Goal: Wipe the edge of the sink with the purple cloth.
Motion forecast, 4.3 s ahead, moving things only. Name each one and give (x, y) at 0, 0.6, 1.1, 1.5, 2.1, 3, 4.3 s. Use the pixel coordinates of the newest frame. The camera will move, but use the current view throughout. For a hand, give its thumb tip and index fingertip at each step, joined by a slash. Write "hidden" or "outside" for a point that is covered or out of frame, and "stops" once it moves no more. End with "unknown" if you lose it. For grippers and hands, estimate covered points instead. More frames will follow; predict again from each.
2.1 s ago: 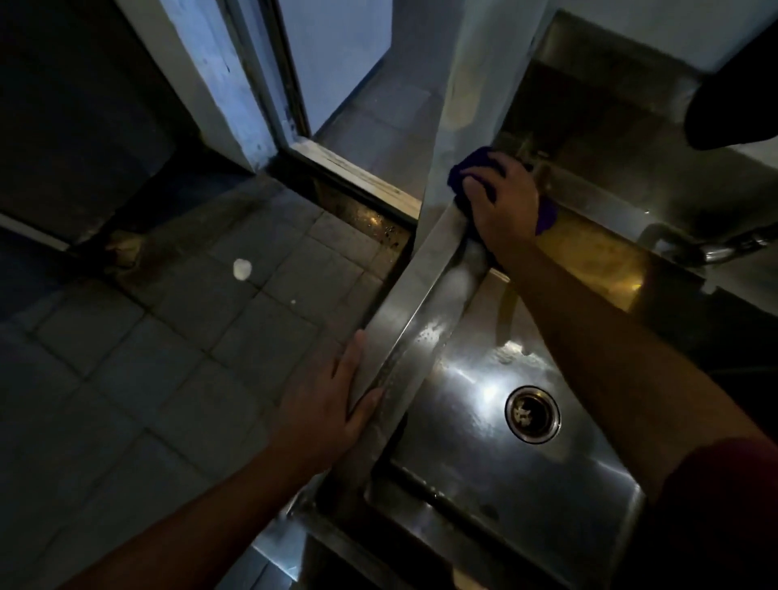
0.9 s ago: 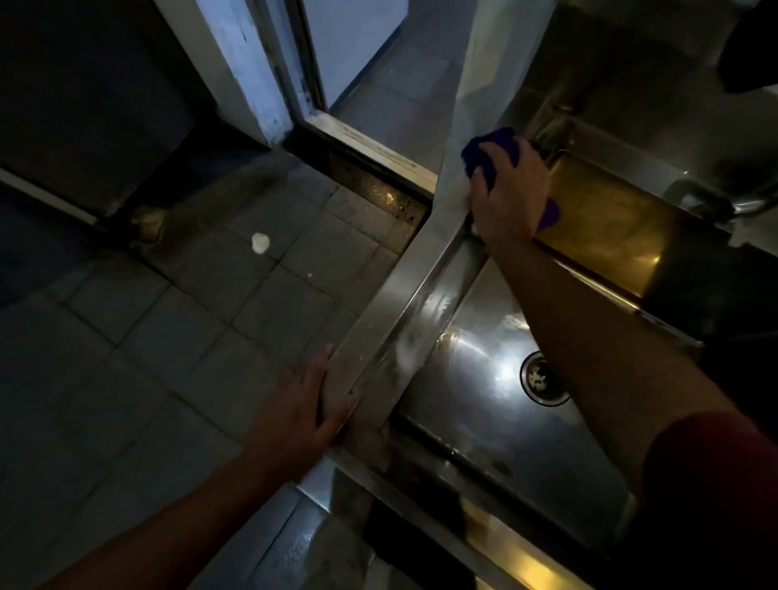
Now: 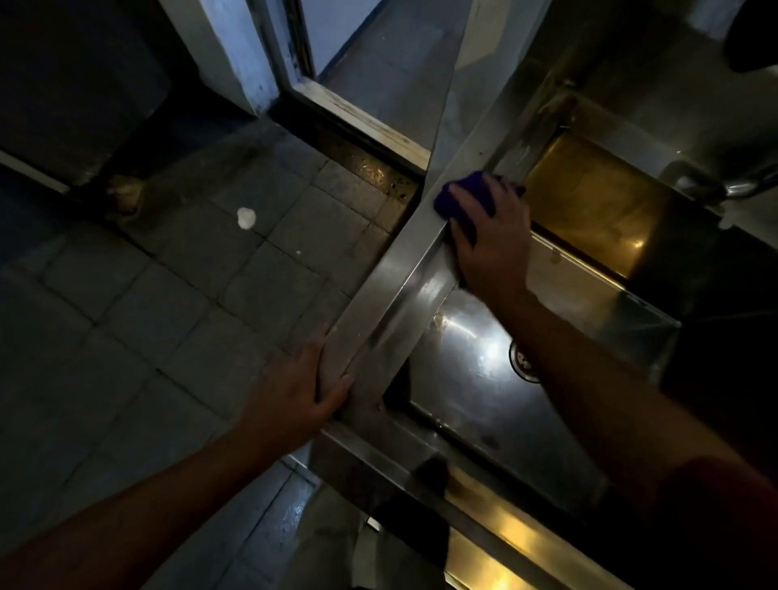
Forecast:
purple cloth: (472, 201) (410, 313) (487, 191) (388, 331) (497, 222) (470, 287) (522, 118)
left hand: (353, 374)/(327, 320) (354, 374)/(327, 327) (342, 366)/(329, 322) (330, 356)/(321, 321) (333, 349)/(326, 337) (457, 245)/(472, 256) (326, 366)/(327, 331)
right hand: (454, 219)/(464, 185) (387, 335)/(379, 304) (467, 185)/(476, 158) (356, 359)/(348, 332) (513, 176)/(512, 149) (452, 293)/(525, 228) (494, 114)/(503, 95)

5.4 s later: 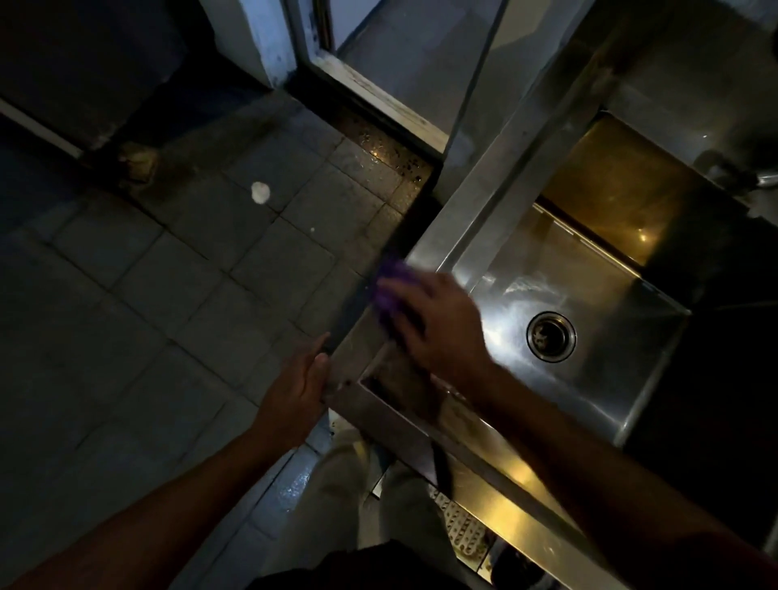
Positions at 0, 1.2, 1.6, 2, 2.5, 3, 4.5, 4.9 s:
purple cloth: (395, 292) (436, 345) (387, 365) (469, 436) (513, 390) (447, 323) outside outside
left hand: (321, 355)/(328, 334) (338, 351)/(341, 334) (349, 341)/(347, 338) (392, 339)/(384, 295) (400, 336)/(392, 293) (400, 333)/(392, 292) outside outside
right hand: (392, 309)/(386, 278) (433, 365)/(419, 337) (374, 401)/(369, 371) (444, 505)/(436, 482) (507, 411)/(492, 390) (423, 342)/(424, 310) outside outside

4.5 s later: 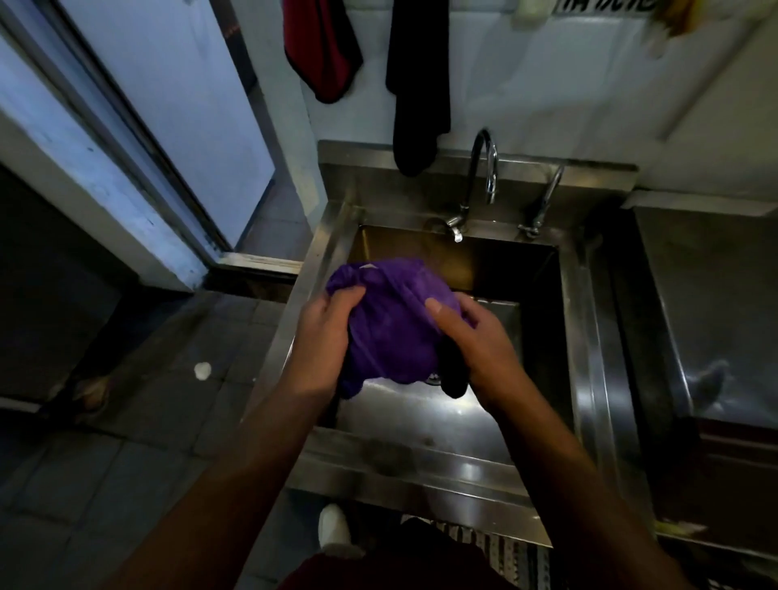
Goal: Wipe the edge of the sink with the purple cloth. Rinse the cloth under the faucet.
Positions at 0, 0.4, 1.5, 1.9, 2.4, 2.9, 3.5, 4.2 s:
purple cloth: (393, 322) (416, 310) (443, 331) (463, 308) (447, 300) (448, 307) (458, 314) (467, 326)
chrome faucet lever handle: (456, 232) (456, 232) (456, 232) (456, 232) (456, 232) (456, 232) (452, 217) (455, 219)
left hand: (361, 286)/(375, 285) (361, 297)/(373, 297) (434, 299)/(427, 272) (461, 304)/(442, 285) (439, 290)/(420, 281) (443, 301)/(430, 291) (451, 302)/(436, 296) (458, 319)/(445, 325)
right hand: (426, 304)/(421, 298) (429, 306)/(446, 279) (461, 335)/(469, 327) (484, 310)/(484, 302) (492, 292)/(480, 287) (447, 246)/(454, 208) (443, 219)/(443, 212) (478, 310)/(487, 312)

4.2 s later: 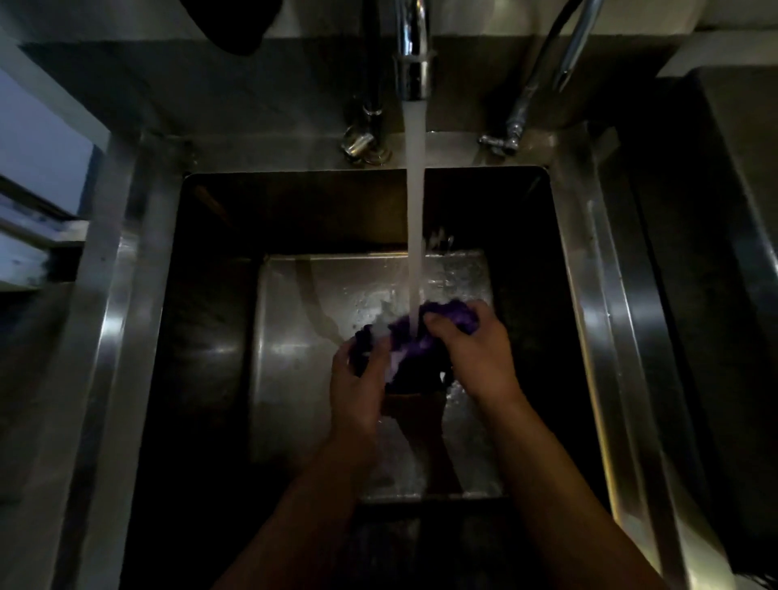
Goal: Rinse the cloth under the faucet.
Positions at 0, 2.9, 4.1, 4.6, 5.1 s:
purple cloth: (413, 344) (433, 351) (439, 317) (458, 320) (438, 316)
left hand: (396, 335)/(377, 338) (432, 321)/(436, 328) (440, 340)/(437, 311) (414, 313)/(409, 297) (448, 310)/(450, 279)
right hand: (427, 315)/(444, 316) (445, 316)/(446, 334) (446, 228)/(450, 261) (524, 278)/(518, 291) (427, 364)/(420, 292)

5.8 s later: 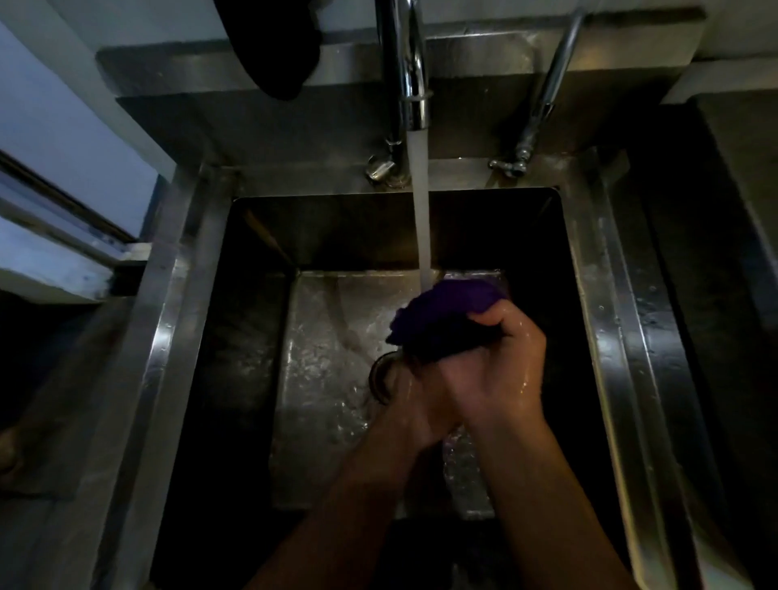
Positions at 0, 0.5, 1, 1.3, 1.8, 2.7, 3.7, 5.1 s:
purple cloth: (446, 316) (439, 330) (432, 313) (432, 349) (408, 310) (421, 342) (418, 344) (415, 314)
left hand: (444, 341)/(461, 344) (438, 293)/(471, 307) (416, 300)/(453, 309) (421, 304)/(449, 321) (427, 279)/(459, 301) (406, 295)/(438, 306) (397, 330)/(430, 340) (409, 339)/(426, 328)
right hand: (466, 316)/(458, 294) (475, 284)/(471, 289) (435, 289)/(447, 289) (459, 318)/(451, 326) (448, 308)/(433, 304) (426, 290)/(429, 301) (400, 315)/(399, 336) (380, 304)/(400, 293)

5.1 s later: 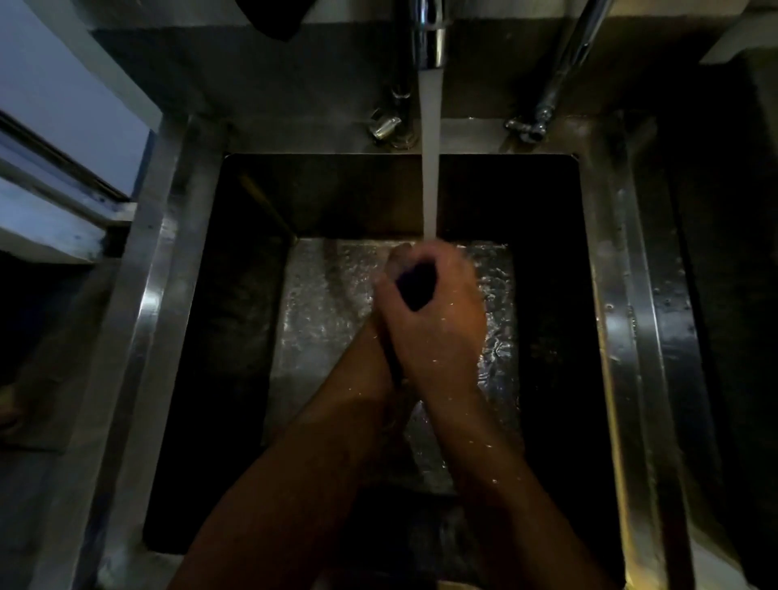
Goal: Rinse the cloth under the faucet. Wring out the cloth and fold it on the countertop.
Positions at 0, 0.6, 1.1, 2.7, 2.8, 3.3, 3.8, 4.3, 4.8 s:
purple cloth: (417, 287) (444, 294) (466, 314) (448, 288) (453, 290) (437, 296) (416, 271) (423, 309) (410, 292)
chrome faucet lever handle: (385, 125) (385, 125) (385, 125) (385, 125) (385, 125) (385, 125) (385, 125) (388, 126) (396, 146)
left hand: (409, 313)/(428, 301) (425, 253)/(432, 251) (459, 282)/(472, 254) (371, 245)/(406, 251) (396, 248)/(425, 257) (429, 244)/(458, 256) (400, 232)/(418, 242) (419, 278)/(435, 284) (434, 254)/(431, 265)
right hand: (380, 274)/(403, 263) (474, 214)/(467, 232) (422, 187)/(443, 208) unknown

